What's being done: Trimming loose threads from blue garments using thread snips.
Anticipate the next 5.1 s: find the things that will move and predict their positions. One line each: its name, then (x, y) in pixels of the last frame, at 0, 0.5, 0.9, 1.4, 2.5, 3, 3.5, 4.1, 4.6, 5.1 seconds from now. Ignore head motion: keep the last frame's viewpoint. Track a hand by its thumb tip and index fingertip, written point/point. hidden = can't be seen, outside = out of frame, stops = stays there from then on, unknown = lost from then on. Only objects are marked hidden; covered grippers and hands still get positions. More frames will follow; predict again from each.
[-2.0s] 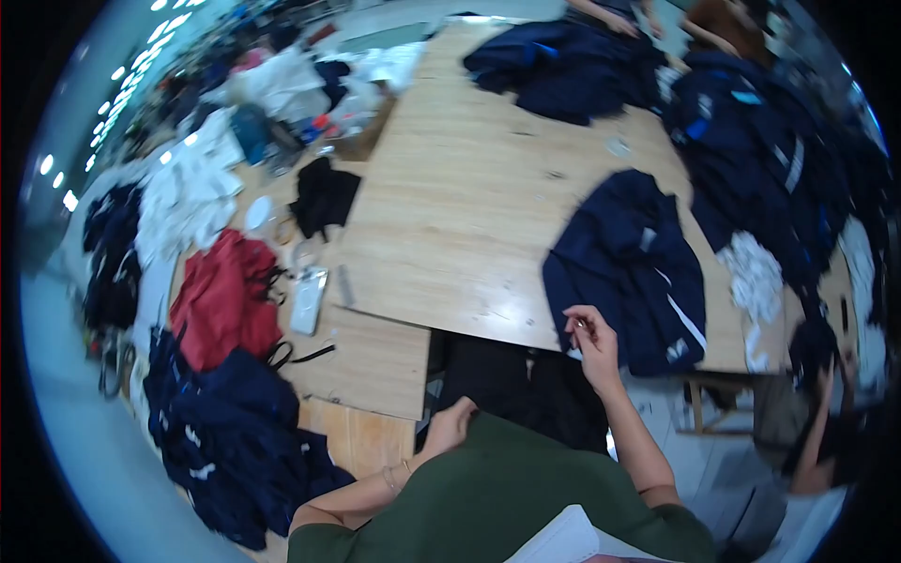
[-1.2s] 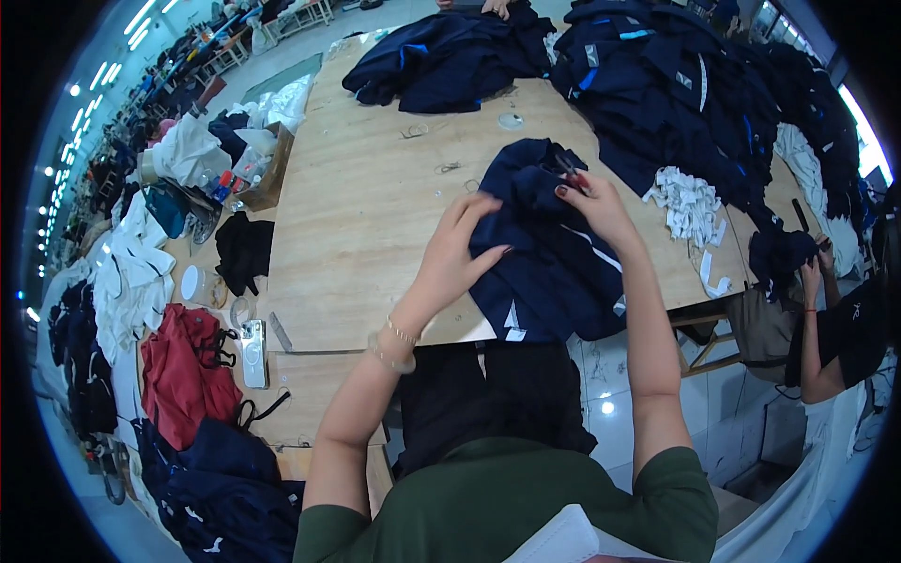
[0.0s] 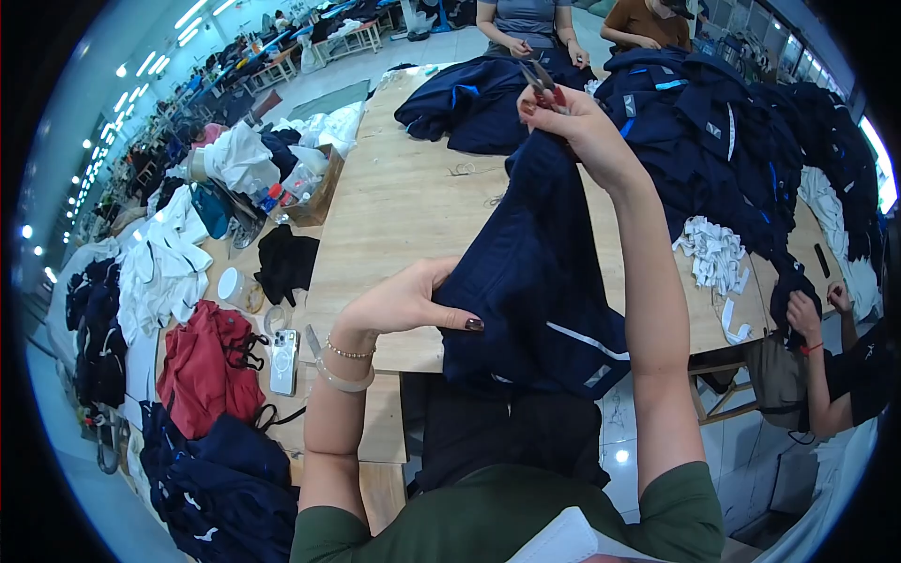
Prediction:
navy shorts with white stripes: (532, 281) (518, 317) (521, 322) (521, 328) (543, 199) (579, 283) (562, 308) (561, 301) (555, 294) (555, 296)
red thread snips: (545, 86) (522, 189) (574, 309) (563, 321) (746, 41) (626, 181) (547, 259) (541, 309) (543, 306) (533, 319)
left hand: (480, 325)/(496, 284) (499, 336)/(507, 301) (420, 283)/(482, 289) (547, 391)/(551, 375) (375, 257)/(385, 223) (530, 350)/(538, 340) (484, 358)/(483, 347) (509, 329)/(513, 322) (497, 316)/(508, 313) (490, 314)/(503, 316)
right hand: (519, 105)/(521, 111) (515, 198)/(504, 194) (556, 314)/(545, 302) (548, 325)/(538, 314) (716, 44)/(713, 56) (517, 43)/(507, 39) (541, 264)/(532, 258) (521, 314)/(520, 319) (536, 317)/(535, 295) (531, 332)/(536, 309)

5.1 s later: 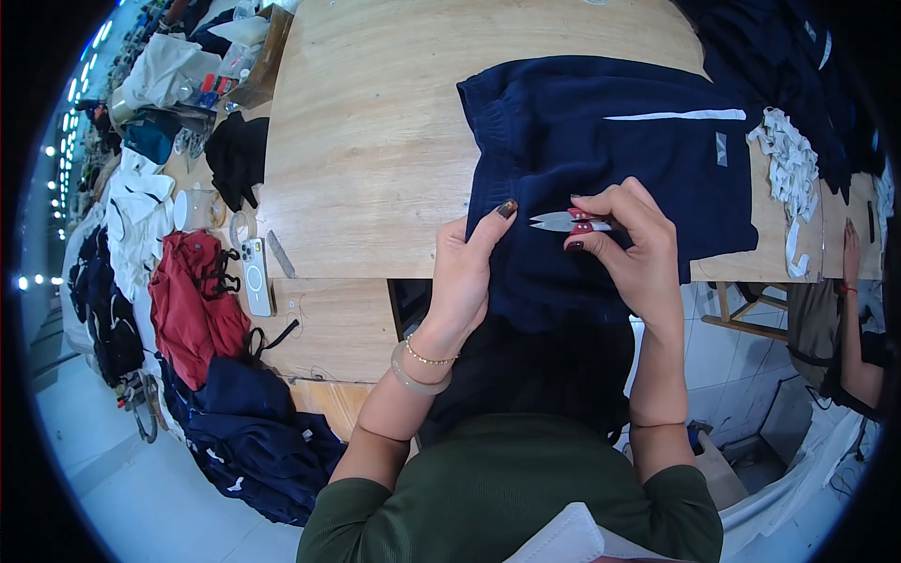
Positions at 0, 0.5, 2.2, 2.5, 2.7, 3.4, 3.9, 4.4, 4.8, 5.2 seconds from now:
navy shorts with white stripes: (598, 172) hidden (722, 233) (626, 278) (536, 231) (526, 237) (526, 224) (532, 237) stops
red thread snips: (572, 221) (567, 224) hidden (836, 249) (770, 219) (565, 175) (608, 176) (591, 195) (579, 193) (581, 195)

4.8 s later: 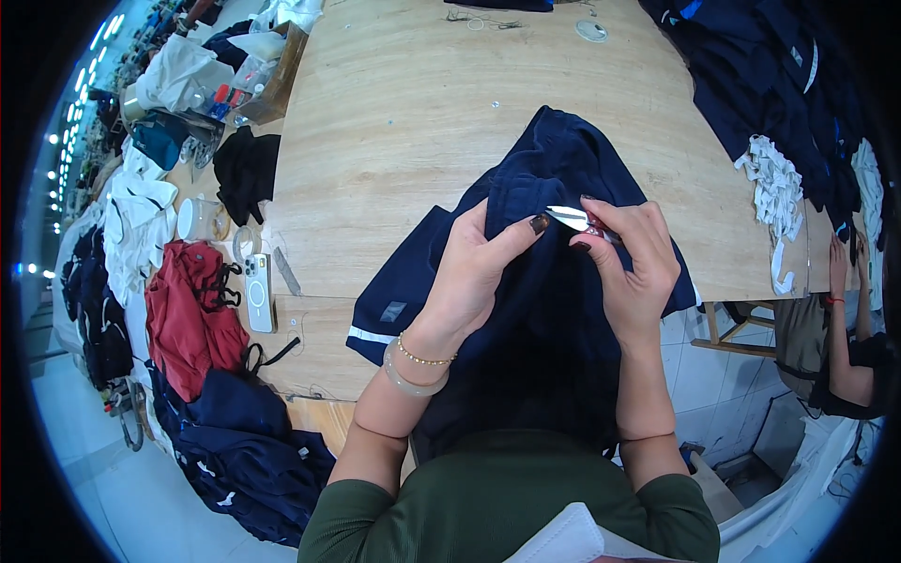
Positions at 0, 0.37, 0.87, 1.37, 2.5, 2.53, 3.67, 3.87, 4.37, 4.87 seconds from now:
red thread snips: (581, 221) (583, 223) (585, 225) (561, 235) (587, 234) (586, 234) (583, 233) (578, 233) (563, 229) (578, 228)
left hand: (536, 225)/(544, 205) (535, 221)/(543, 198) (547, 227)/(552, 207) (540, 243)/(528, 233) (526, 212)/(506, 250) (525, 212)/(506, 250) (525, 212)/(508, 250) (527, 213)/(512, 249) (515, 202)/(513, 238) (505, 202)/(503, 237)

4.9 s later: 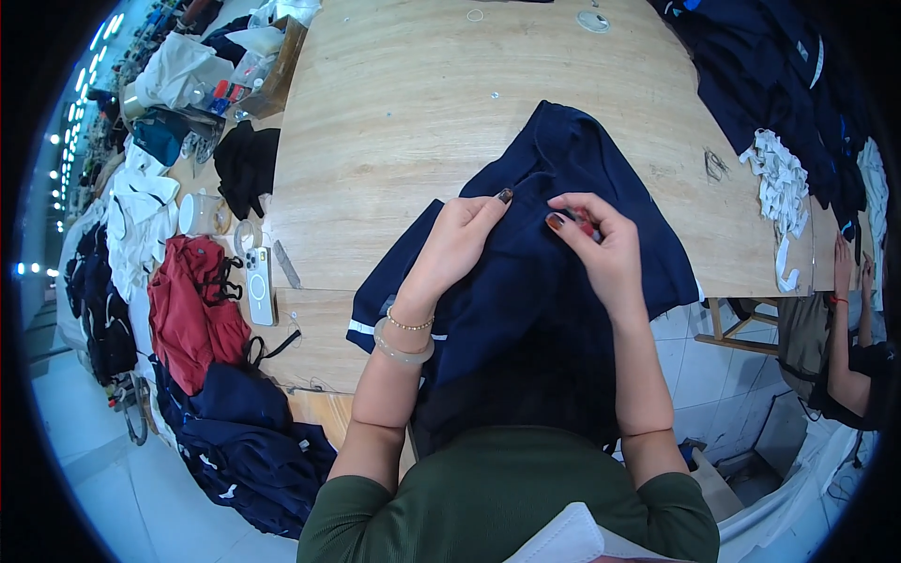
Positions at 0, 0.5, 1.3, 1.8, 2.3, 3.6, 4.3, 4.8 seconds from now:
red thread snips: (579, 221) (577, 205) (591, 192) (571, 219) (553, 218) (556, 224) (544, 224) (540, 226)
left hand: (504, 194)/(503, 229) (502, 190)/(500, 216) (515, 207)/(513, 205) (512, 202)/(514, 198) (509, 202)/(513, 199) (504, 211)/(492, 187) stops
right hand: (550, 221)/(553, 207) (546, 210)/(541, 211) (582, 199)/(591, 190) (568, 226)/(583, 215) (548, 223)/(562, 211) (552, 234)/(569, 219) (540, 234)/(559, 224) (536, 234)/(554, 225)

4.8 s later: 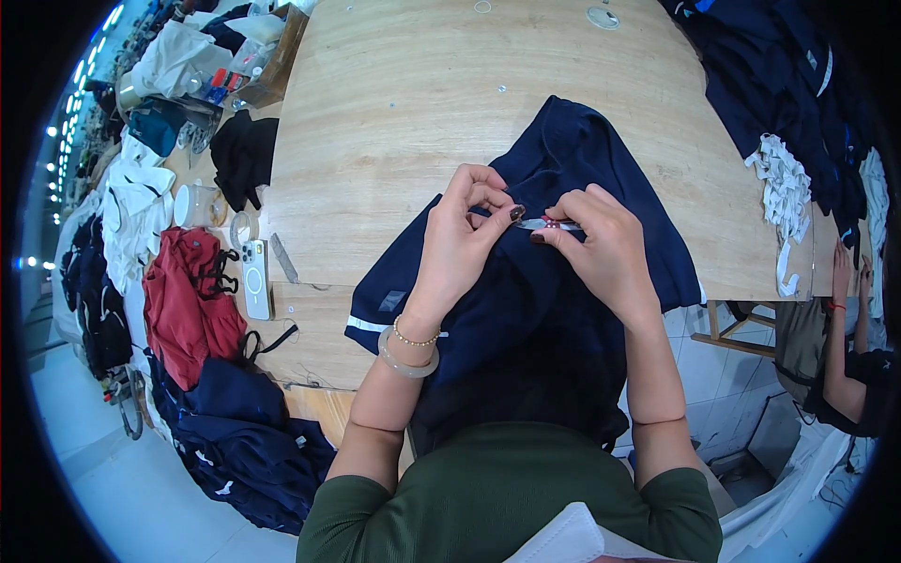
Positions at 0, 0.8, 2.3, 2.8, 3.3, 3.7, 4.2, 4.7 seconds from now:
red thread snips: (546, 225) (553, 206) (559, 207) (550, 196) (599, 152) (539, 189) (530, 190) (547, 179)
left hand: (509, 209)/(498, 188) (512, 210)/(508, 185) (510, 210)/(500, 179) (511, 213)/(515, 198) (489, 193)/(490, 186) (480, 184)/(485, 179) (483, 181)/(490, 179) (472, 173)/(482, 166)
right hand: (542, 233)/(562, 224) (530, 210)/(541, 206) (550, 218)/(568, 201) (540, 207)/(558, 194) (597, 157)/(602, 148) (537, 200)/(551, 183) (533, 200)/(546, 181) (548, 187)/(557, 174)

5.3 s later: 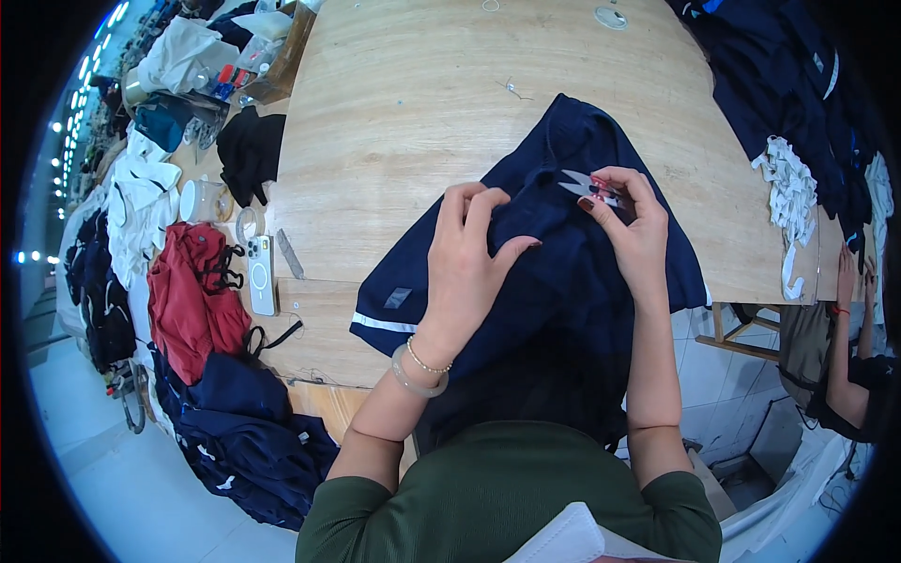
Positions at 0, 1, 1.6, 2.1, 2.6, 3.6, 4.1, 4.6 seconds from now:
navy shorts with white stripes: (542, 251) (537, 248) (532, 254) (522, 224) (532, 246) stops
red thread snips: (593, 189) (597, 179) (586, 144) (759, 179) (664, 187) (640, 170) stops
left hand: (528, 241)/(502, 199) (380, 185)/(394, 193) (403, 229)/(407, 218) (316, 156)/(346, 124) (496, 216)/(522, 187) (497, 193)/(489, 186) (515, 211)/(518, 208) (538, 207)/(519, 196)
right hand: (585, 199)/(598, 179) (574, 188)/(576, 173) (595, 160)/(585, 154) (751, 143)/(734, 102) (606, 171)/(583, 158) (597, 160)/(583, 156) stops

